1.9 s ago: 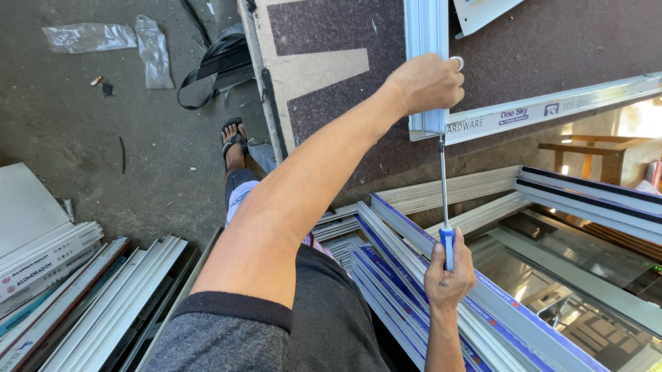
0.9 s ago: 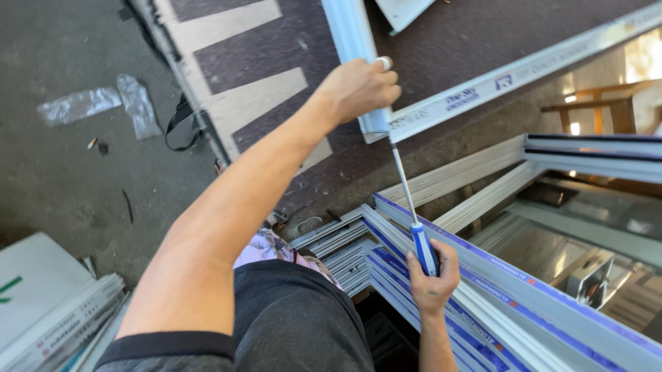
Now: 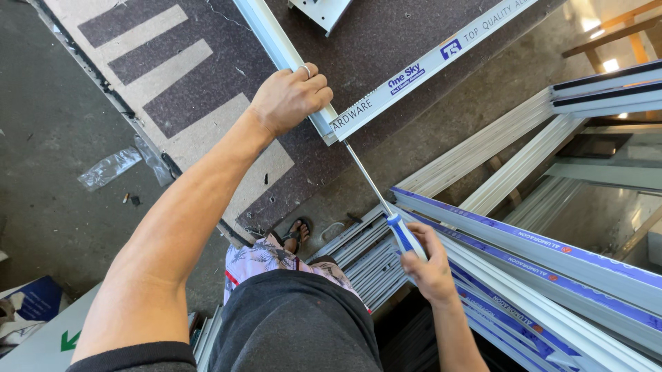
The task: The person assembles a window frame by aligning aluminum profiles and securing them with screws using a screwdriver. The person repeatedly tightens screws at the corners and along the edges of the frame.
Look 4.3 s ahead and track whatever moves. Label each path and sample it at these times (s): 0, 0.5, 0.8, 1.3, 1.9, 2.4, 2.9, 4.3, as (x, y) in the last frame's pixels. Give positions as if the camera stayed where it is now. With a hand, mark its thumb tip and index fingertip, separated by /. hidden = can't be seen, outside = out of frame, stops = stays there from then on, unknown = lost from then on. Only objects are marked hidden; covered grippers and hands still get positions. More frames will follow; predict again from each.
blue and white handled screwdriver: (390, 213) (388, 207) (386, 208) (395, 202) (400, 204) (403, 206) (408, 203) (414, 201)
left hand: (316, 99)/(317, 96) (317, 96)/(318, 94) (319, 95)/(320, 94) (328, 91)/(329, 92) (337, 92)/(337, 91) (336, 94)/(338, 92) (337, 97)/(339, 94) (343, 93)/(341, 93)
right hand: (406, 253)/(411, 230) (404, 245)/(407, 228) (405, 233)/(397, 221) (411, 230)/(406, 219) (430, 226)/(414, 224) (431, 228)/(416, 220) (434, 230)/(425, 220) (420, 240)/(438, 222)

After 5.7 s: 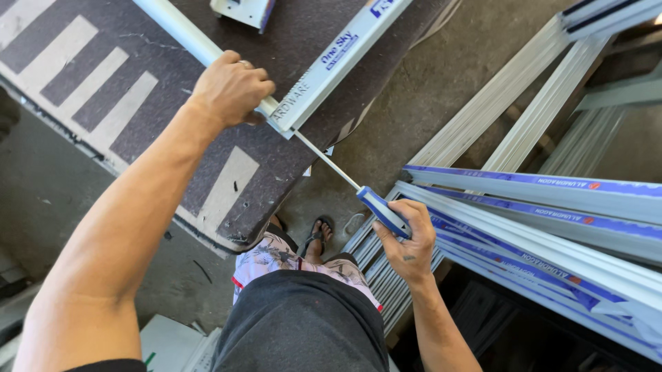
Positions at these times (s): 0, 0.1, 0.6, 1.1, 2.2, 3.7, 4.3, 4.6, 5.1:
blue and white handled screwdriver: (358, 187) (355, 188) (352, 196) (356, 195) (371, 181) (400, 168) (395, 172) (407, 162) (406, 158)
left hand: (253, 121)/(258, 95) (252, 118)/(255, 96) (254, 127)/(247, 102) (259, 122)/(256, 103) (275, 116)/(276, 94) (296, 83)/(299, 79) (294, 90)/(298, 78) (294, 90)/(298, 79) (296, 84)/(300, 76)
right hand: (376, 221)/(391, 204) (373, 222)/(388, 204) (366, 225)/(382, 209) (372, 226)/(387, 210) (392, 205)/(392, 188) (413, 197)/(406, 191) (416, 192)/(403, 197) (410, 203)/(423, 180) (405, 201)/(418, 184)

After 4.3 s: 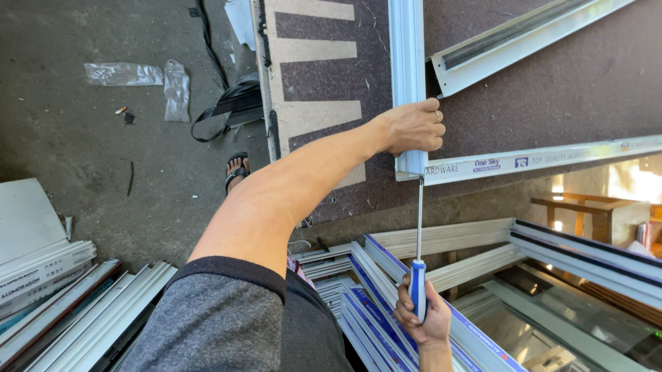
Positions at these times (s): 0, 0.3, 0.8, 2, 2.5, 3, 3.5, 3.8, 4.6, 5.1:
blue and white handled screwdriver: (419, 256) (426, 254) (427, 251) (419, 253) (410, 255) (399, 254) (385, 264) (382, 276) (381, 299) (403, 262)
left hand: (405, 143)/(419, 140) (405, 143)/(417, 141) (409, 140)/(419, 140) (410, 144)/(418, 143) (409, 147)/(412, 150) (373, 171)/(409, 152) (389, 188)/(398, 166) (392, 197)/(394, 177) (390, 170)/(398, 157) (396, 205)/(389, 184)
right hand: (426, 283)/(407, 276) (406, 283)/(425, 275) (403, 279)/(419, 275) (396, 289)/(405, 285) (387, 284)/(401, 279) (388, 281)/(409, 270) (375, 288)/(392, 275) (373, 296)/(387, 284) (374, 335)/(385, 315) (389, 297)/(406, 277)

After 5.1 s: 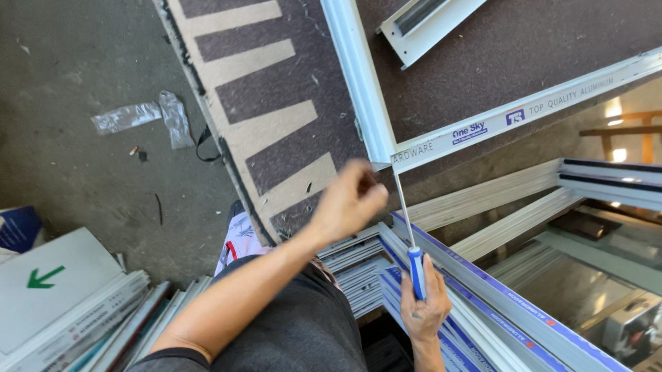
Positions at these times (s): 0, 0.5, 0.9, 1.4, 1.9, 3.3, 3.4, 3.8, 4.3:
blue and white handled screwdriver: (413, 244) (427, 229) (429, 226) (423, 225) stops
left hand: (381, 194)/(372, 172) (420, 185)/(422, 194) (423, 179)/(425, 184) (417, 172)/(423, 176) (413, 170)/(418, 171) (418, 176)/(419, 170) (418, 174)/(420, 167) (415, 171)/(419, 164) (416, 175)/(414, 171)
right hand: (405, 283)/(420, 259) (420, 266)/(445, 244) (422, 266)/(448, 246) (448, 278)/(437, 250) (439, 270)/(441, 246) (422, 271)/(444, 249) (439, 280)/(430, 250) (447, 274)/(433, 256) (449, 274)/(426, 258)

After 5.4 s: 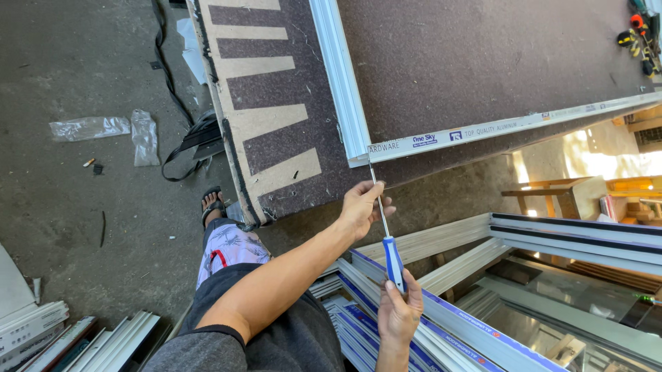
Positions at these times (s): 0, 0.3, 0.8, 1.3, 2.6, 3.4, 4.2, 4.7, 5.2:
blue and white handled screwdriver: (387, 234) (387, 233) (386, 235) (384, 237) (390, 232) (380, 233) (381, 230) (372, 229) (380, 231)
small metal screw: hidden hidden hidden hidden (364, 167) (352, 167) (349, 164) hidden hidden
left hand: (381, 184)/(382, 187) (374, 185)/(377, 187) (369, 180)/(377, 189) (368, 178)/(375, 189) (378, 182)/(375, 176) (363, 180)/(362, 171) (359, 176)/(356, 165) (354, 164)/(355, 157) (358, 162)/(360, 157)
right hand: (399, 286)/(405, 274) (399, 280)/(396, 267) (400, 282)/(404, 270) (400, 283)/(403, 271) (406, 275)/(414, 267) (387, 275)/(393, 270) (399, 270)/(401, 261) (398, 266)/(391, 255) (399, 272)/(403, 260)

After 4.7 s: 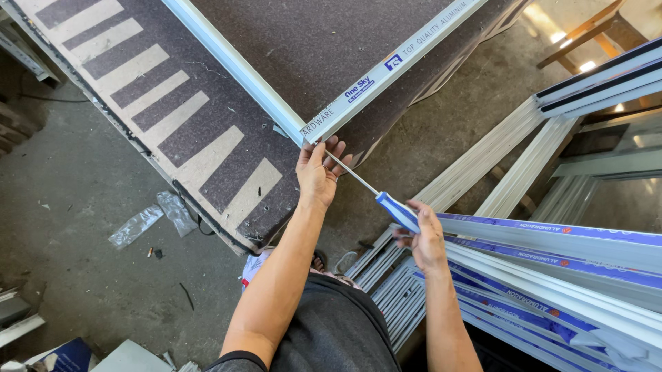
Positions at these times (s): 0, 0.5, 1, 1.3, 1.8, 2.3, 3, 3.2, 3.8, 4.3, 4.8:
blue and white handled screwdriver: (375, 192) (384, 190) (386, 193) (389, 216) (358, 202) (355, 204) (361, 199) (359, 200) (366, 197) (366, 192) (363, 188)
small metal screw: hidden hidden hidden (320, 154) (263, 148) hidden hidden hidden hidden hidden hidden
left hand: (320, 144)/(319, 137) (323, 140)/(324, 134) (325, 138)/(333, 133) (324, 157)/(330, 152) (276, 153)/(261, 124) (309, 157)/(304, 118) (301, 150)/(304, 120) (301, 150)/(305, 121) (293, 144)/(306, 119) (294, 145)/(304, 117) (304, 142)/(304, 113)
right hand: (417, 213)/(407, 206) (419, 219)/(420, 205) (407, 223)/(413, 207) (410, 247)/(417, 230) (379, 230)/(383, 218) (371, 233)/(376, 221) (375, 225)/(380, 210) (379, 223)/(377, 206) (376, 234)/(375, 209) (376, 224)/(384, 205) (375, 189)/(368, 177)

